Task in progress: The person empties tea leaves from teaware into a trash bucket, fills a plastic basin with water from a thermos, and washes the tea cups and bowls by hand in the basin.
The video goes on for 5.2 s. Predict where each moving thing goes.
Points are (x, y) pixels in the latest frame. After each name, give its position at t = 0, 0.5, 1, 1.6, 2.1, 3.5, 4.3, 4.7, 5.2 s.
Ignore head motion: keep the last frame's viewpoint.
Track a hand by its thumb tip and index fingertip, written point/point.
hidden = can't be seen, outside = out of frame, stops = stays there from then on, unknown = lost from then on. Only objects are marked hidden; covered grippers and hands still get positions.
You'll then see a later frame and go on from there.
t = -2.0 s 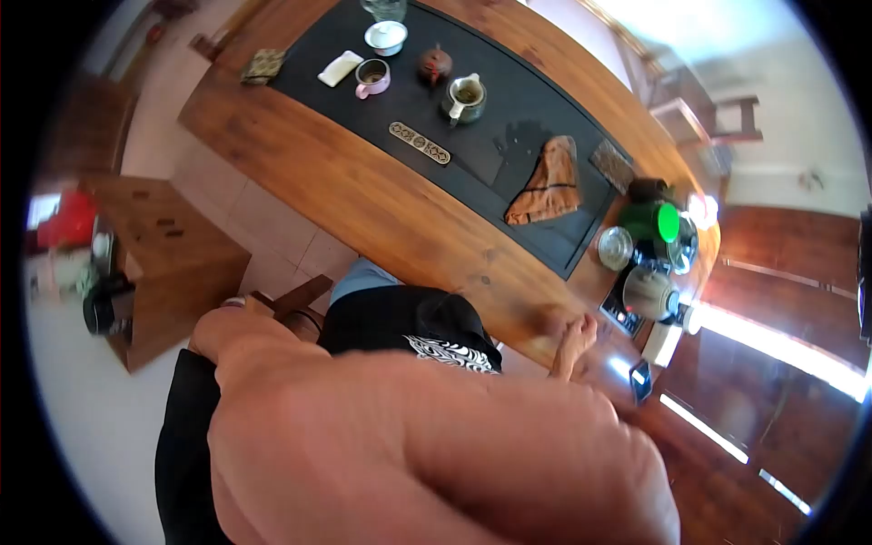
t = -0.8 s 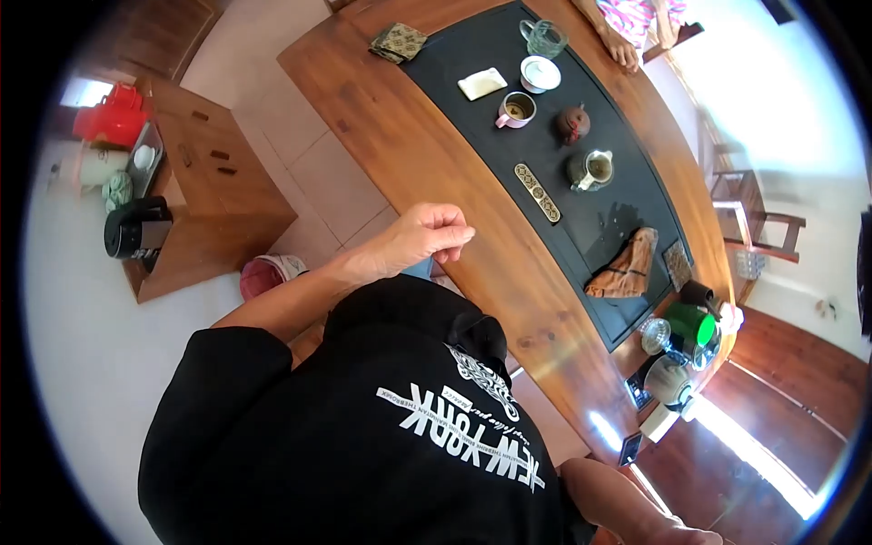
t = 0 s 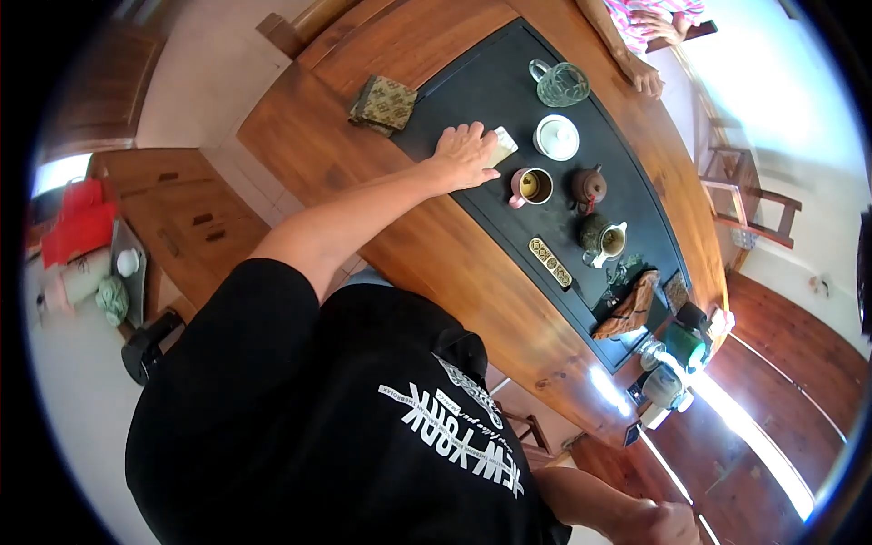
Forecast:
white smartphone: (499, 144) (468, 97) (452, 95) stops
white gaiwan bowl: (552, 140) (552, 140) (546, 133) (458, 157) (488, 200) (544, 384) (333, 394) (268, 402) (251, 389)
white gaiwan lid: (557, 136) (557, 136) (549, 127) (479, 148) (566, 229) (579, 379) (477, 275) (472, 273) (499, 271)
left hand: (489, 169)/(487, 144) (452, 113)/(463, 88) (427, 133)/(430, 122) (470, 111)/(500, 135) (494, 141)/(513, 171) (541, 401)/(555, 372) (305, 421)/(312, 384) (251, 424)/(258, 389) (244, 402)/(245, 379)
right hand: outside (587, 185)/(598, 180) (533, 141)/(568, 114) (468, 169)/(511, 125) (566, 227)/(584, 221) (584, 392)/(595, 364) (472, 274)/(465, 273) (463, 274)/(462, 271) (490, 270)/(484, 256)

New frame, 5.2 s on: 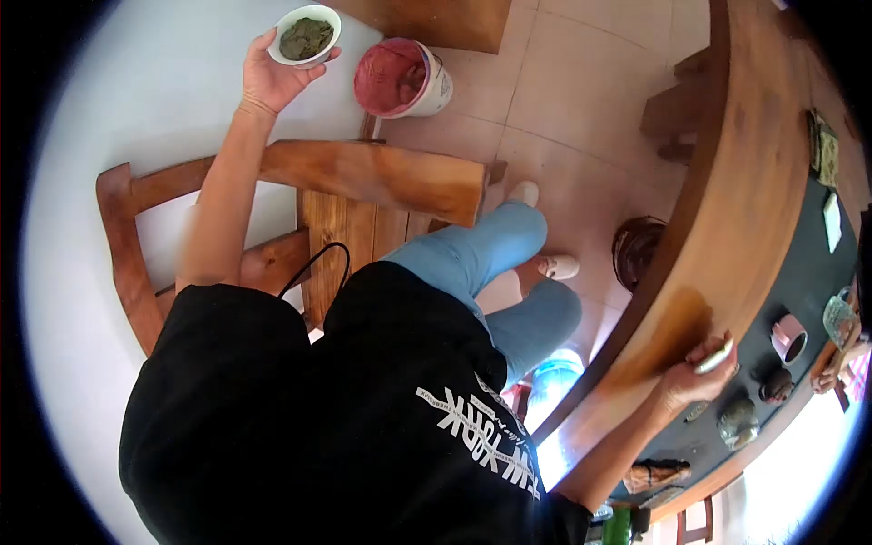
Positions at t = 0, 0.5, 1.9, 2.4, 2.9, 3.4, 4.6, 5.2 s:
white gaiwan bowl: (305, 37) (316, 46) (356, 59) (517, 164) (619, 455) (663, 476) (811, 256) (811, 256)
white gaiwan lid: (714, 357) (710, 370) (710, 378) (696, 364) (635, 449) (668, 469) (730, 325) (727, 330)
left hand: (273, 30)/(319, 19) (336, 51)/(312, 31) (344, 41)/(375, 48) (570, 125)/(570, 169) (655, 462)/(651, 440) (700, 478)/(692, 461) (833, 254)/(819, 268) (834, 247)/(819, 258)
right hand: (732, 356)/(731, 333) (728, 369)/(728, 345) (725, 384)/(726, 351) (722, 386)/(718, 365) (650, 486)/(658, 463) (682, 500)/(694, 483) (745, 332)/(758, 349) (778, 344)/(777, 374)

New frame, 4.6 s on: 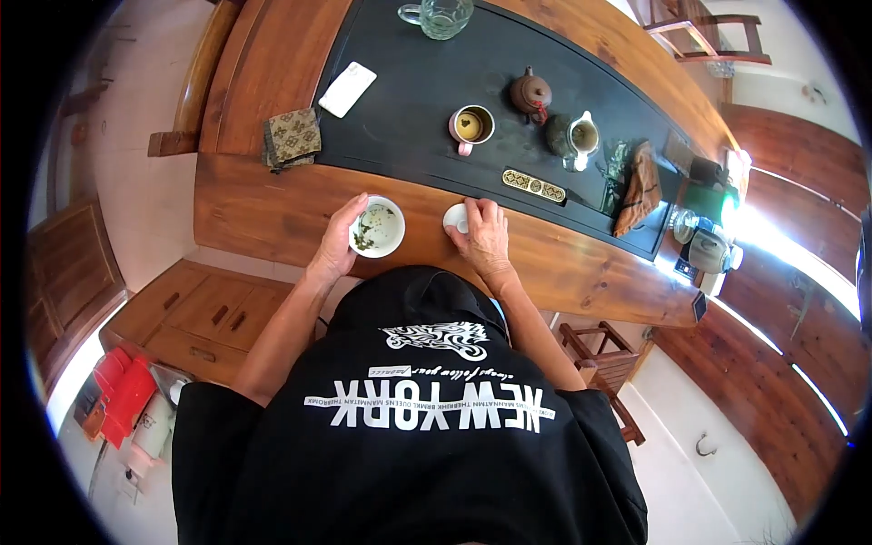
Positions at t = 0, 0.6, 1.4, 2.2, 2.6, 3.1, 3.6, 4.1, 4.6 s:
white gaiwan bowl: (375, 226) (376, 210) (421, 146) (442, 126) stops
ceramic tea strainer: (583, 136) (583, 136) (583, 136) (583, 136) (617, 146) (471, 130) (439, 122) stops
round glass tea pitcher: (564, 136) (564, 136) (564, 136) (564, 136) (564, 136) (564, 136) (564, 136) (573, 136) (593, 180)
left hand: (362, 196)/(380, 200) (358, 181)/(375, 185) (407, 119)/(410, 128) (412, 116)/(409, 117) (403, 165)/(411, 166) (420, 202)/(426, 206) (403, 213)/(410, 218) (401, 209)/(408, 216) (400, 229)/(408, 234)
right hand: (452, 229)/(468, 200) (456, 191)/(491, 159) (505, 116)/(509, 108) (582, 165)/(578, 172) (614, 173)/(610, 175) (488, 165)/(482, 170) (475, 170)/(468, 168) (576, 162)/(572, 162) (596, 217)/(582, 217)

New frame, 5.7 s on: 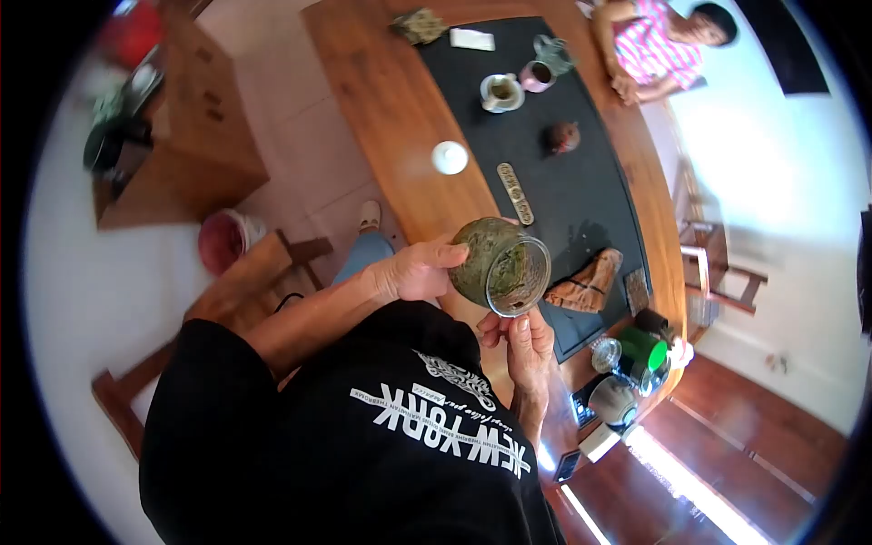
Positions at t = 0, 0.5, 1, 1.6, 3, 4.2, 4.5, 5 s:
round glass tea pitcher: (497, 264) (275, 245) (171, 256) (180, 241) (235, 161) (590, 199) (585, 203) (581, 207)
left hand: (459, 240)/(511, 231) (244, 236)/(301, 204) (160, 254)/(173, 246) (190, 234)/(174, 249) (221, 141)/(267, 146) (554, 209)/(553, 217) (704, 296)/(712, 298) (723, 397)/(717, 399)
right hand: (520, 316)/(493, 317) (399, 267)/(402, 252) (408, 260)/(442, 219) (418, 262)/(451, 221) (415, 255)/(445, 219) (575, 219)/(560, 219) (576, 218)/(561, 218) (566, 236)/(560, 236)

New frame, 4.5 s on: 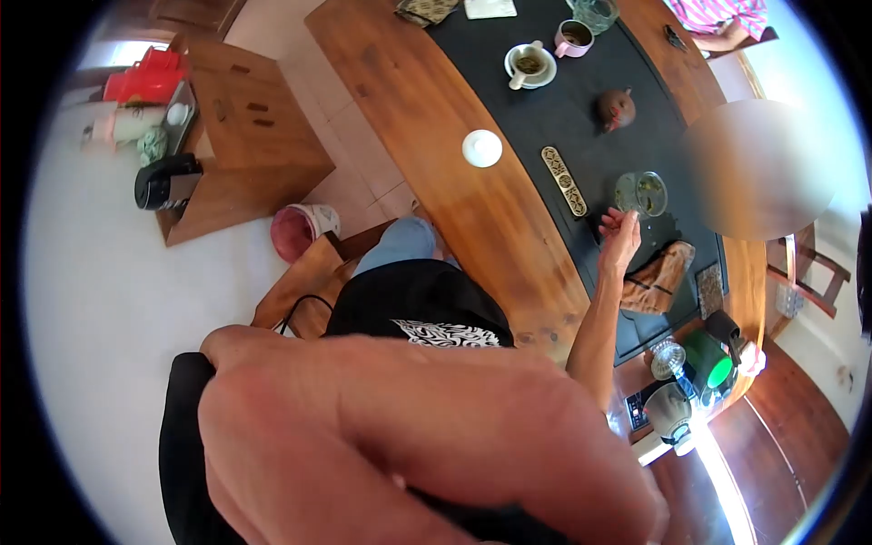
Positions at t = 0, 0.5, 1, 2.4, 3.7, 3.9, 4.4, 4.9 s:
left hand: outside outside (428, 213)/(438, 213) (273, 77)/(275, 81) (191, 35)/(195, 40) (194, 31)/(198, 34) (188, 45)/(192, 47) (166, 46)/(169, 49)
right hand: (633, 211)/(617, 209) (621, 234)/(617, 231) (604, 293)/(600, 287) (353, 58)/(358, 61) outside outside (198, 14)/(202, 16) (183, 21)/(186, 22)

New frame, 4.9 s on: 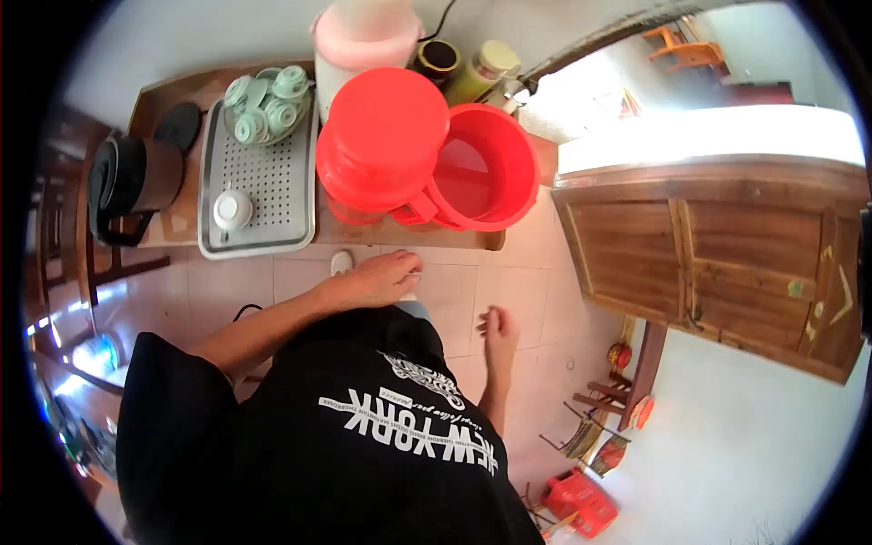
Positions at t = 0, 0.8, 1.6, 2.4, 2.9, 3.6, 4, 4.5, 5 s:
red plastic basin: (473, 168) (476, 167) (479, 258) (300, 401) (176, 430) (152, 460) (141, 458) (138, 461) (136, 466)
left hand: (416, 281)/(414, 271) (453, 204)/(453, 204) (460, 315)/(459, 315) (300, 456)/(305, 446) (197, 477)/(200, 469) (170, 492)/(170, 486) (160, 487)/(160, 480) stops
right hand: (494, 310)/(489, 306) (517, 139)/(513, 134) (518, 222)/(510, 214) (307, 363)/(295, 355) (148, 401)/(142, 395) (127, 440)/(126, 438) (115, 444)/(115, 442) (110, 443)/(109, 441) (111, 454)/(109, 451)

